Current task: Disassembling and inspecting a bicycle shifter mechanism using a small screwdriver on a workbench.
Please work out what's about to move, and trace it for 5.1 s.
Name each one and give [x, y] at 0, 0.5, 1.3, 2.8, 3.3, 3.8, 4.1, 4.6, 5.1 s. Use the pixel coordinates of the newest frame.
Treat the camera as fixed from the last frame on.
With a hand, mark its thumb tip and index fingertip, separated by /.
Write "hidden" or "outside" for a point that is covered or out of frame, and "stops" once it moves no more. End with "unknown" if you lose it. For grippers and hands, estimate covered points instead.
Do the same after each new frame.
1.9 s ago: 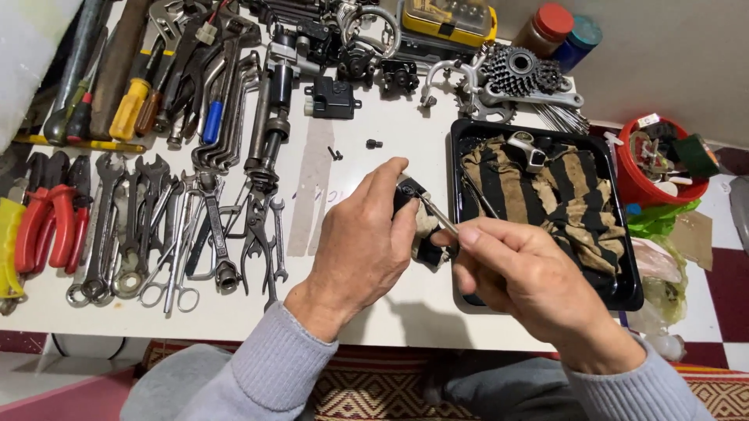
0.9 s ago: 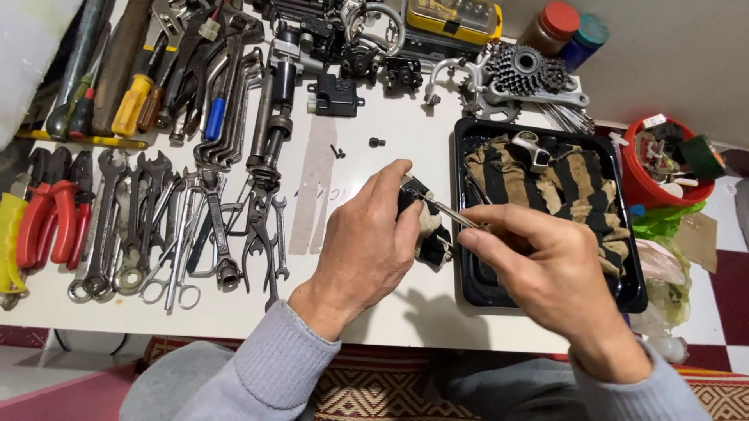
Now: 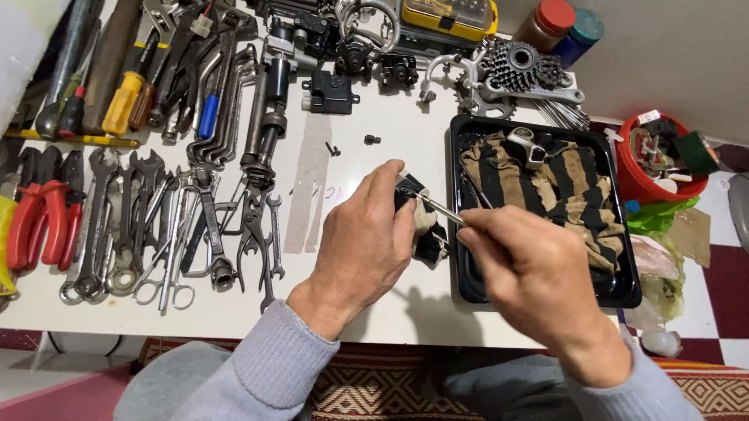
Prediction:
right hand: [464, 233]/[460, 222] [472, 227]/[461, 262] [464, 233]/[467, 223] [462, 236]/[452, 206] [454, 242]/[454, 213] [467, 224]/[457, 211] [465, 234]/[445, 220] [462, 235]/[460, 211] [459, 230]/[465, 221]

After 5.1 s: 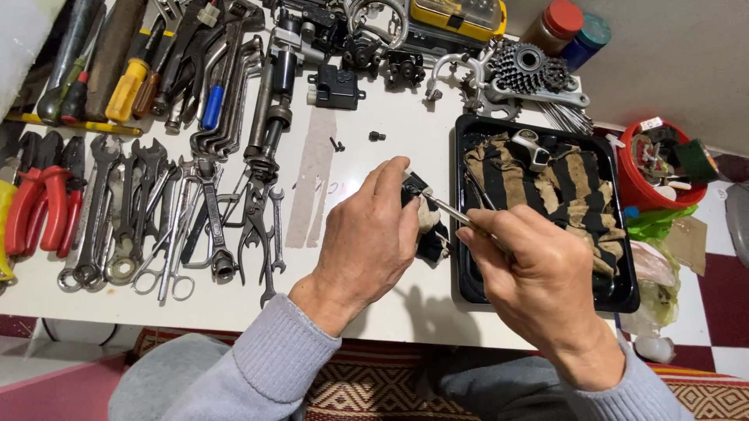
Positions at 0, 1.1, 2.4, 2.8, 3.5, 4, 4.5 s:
right hand: [464, 229]/[470, 220] [472, 232]/[458, 237] [462, 235]/[445, 229] [468, 242]/[459, 218] [472, 220]/[450, 247] [457, 237]/[465, 220] [471, 232]/[461, 214]

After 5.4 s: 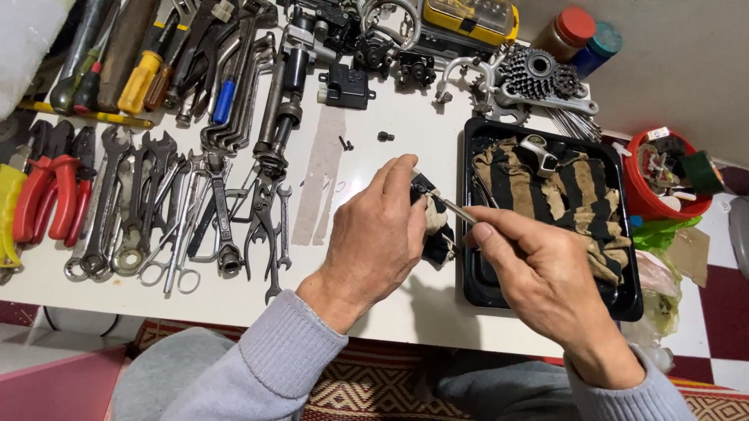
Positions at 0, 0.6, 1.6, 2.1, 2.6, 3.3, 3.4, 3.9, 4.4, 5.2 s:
right hand: [480, 229]/[463, 209] [462, 245]/[463, 212] [477, 223]/[470, 264] [480, 218]/[466, 254] [472, 233]/[465, 218] [471, 237]/[457, 208] [484, 228]/[456, 214] [469, 238]/[460, 209] [478, 229]/[474, 214] [476, 227]/[462, 216]

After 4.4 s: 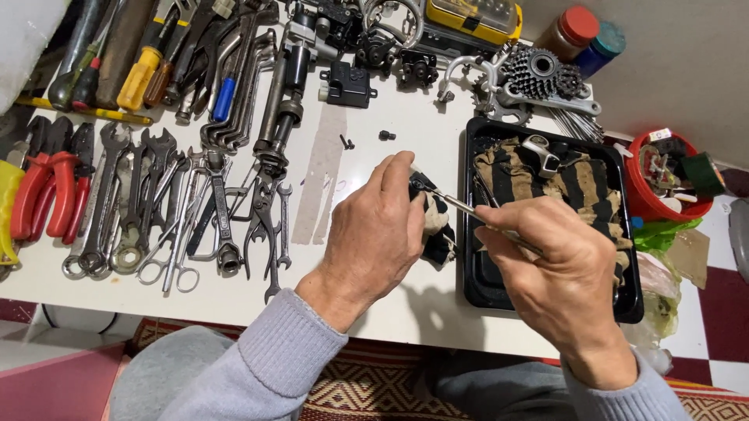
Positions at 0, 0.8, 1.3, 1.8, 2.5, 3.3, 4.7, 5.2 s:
black bicycle shifter: [419, 184] [419, 184] [419, 184] [419, 184] [419, 190] [403, 188] [301, 155] [327, 155]
small metal screwdriver: [473, 212] [467, 216] [474, 219] [476, 211] [481, 199] [474, 194] [380, 127] [446, 154]
tiny screw: hidden hidden hidden hidden [430, 194] [428, 193] hidden [376, 135]
left hand: [420, 195]/[409, 155] [422, 197]/[408, 156] [420, 197]/[409, 157] [419, 198]/[409, 157] [420, 204]/[412, 161] [404, 200]/[396, 165] [295, 128]/[296, 112] [322, 129]/[325, 111]
right hand: [481, 230]/[478, 215] [479, 228]/[465, 216] [462, 233]/[473, 216] [475, 218]/[480, 209] [440, 195]/[430, 206] [437, 198]/[436, 197] [382, 140]/[378, 143] [398, 161]/[396, 170]

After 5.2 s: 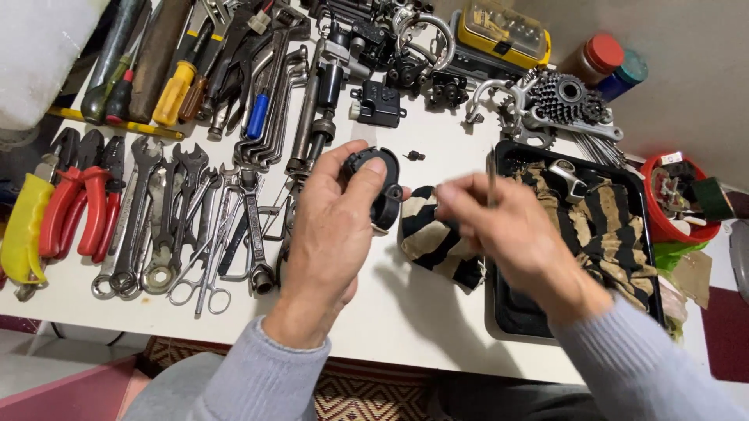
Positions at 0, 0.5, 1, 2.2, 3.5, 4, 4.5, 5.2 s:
black bicycle shifter: [374, 186] [442, 217] [481, 253] [430, 188] [431, 193] [433, 196] [437, 203] [448, 211]
small metal screwdriver: [491, 187] [513, 258] [567, 265] [500, 238] [497, 243] [490, 242] [499, 249] [497, 250]
left hand: [375, 162]/[371, 140] [432, 198]/[427, 181] [478, 271]/[473, 241] [448, 207]/[443, 190] [453, 217]/[437, 193] [452, 221]/[435, 197] [442, 231]/[433, 214] [439, 238]/[439, 208]
right hand: [442, 191]/[437, 199] [446, 260]/[445, 211] [508, 263]/[491, 216] [515, 262]/[499, 232] [512, 264]/[498, 237] [511, 263]/[489, 243] [507, 269]/[502, 254] [507, 273]/[503, 266]

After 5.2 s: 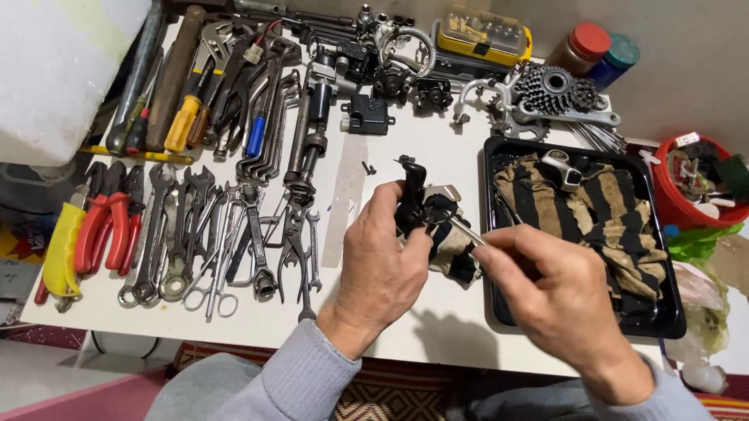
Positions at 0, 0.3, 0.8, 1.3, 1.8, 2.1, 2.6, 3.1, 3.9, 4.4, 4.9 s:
black bicycle shifter: [421, 201] [424, 206] [426, 205] [431, 206] [433, 206] [433, 204] [436, 206] [438, 208] [449, 213] [450, 211] [429, 206]
small metal screwdriver: [470, 234] [468, 234] [476, 235] [480, 239] [479, 238] [474, 234] [477, 237] [472, 237] [504, 204] [508, 207] [506, 213]
left hand: [415, 227]/[413, 199] [416, 227]/[412, 191] [413, 231]/[410, 187] [415, 235]/[416, 192] [413, 234]/[418, 190] [412, 234]/[418, 188] [414, 236]/[418, 187] [414, 239]/[423, 191] [425, 243]/[431, 192] [429, 241]/[434, 196] [438, 233]/[410, 166]
right hand: [480, 255]/[479, 249] [479, 251]/[469, 237] [474, 258]/[476, 244] [470, 263]/[484, 254] [472, 257]/[478, 247] [474, 251]/[476, 251] [475, 253]/[474, 246] [469, 253]/[467, 251] [461, 219]/[473, 224] [464, 217]/[466, 218] [468, 218]/[466, 213]

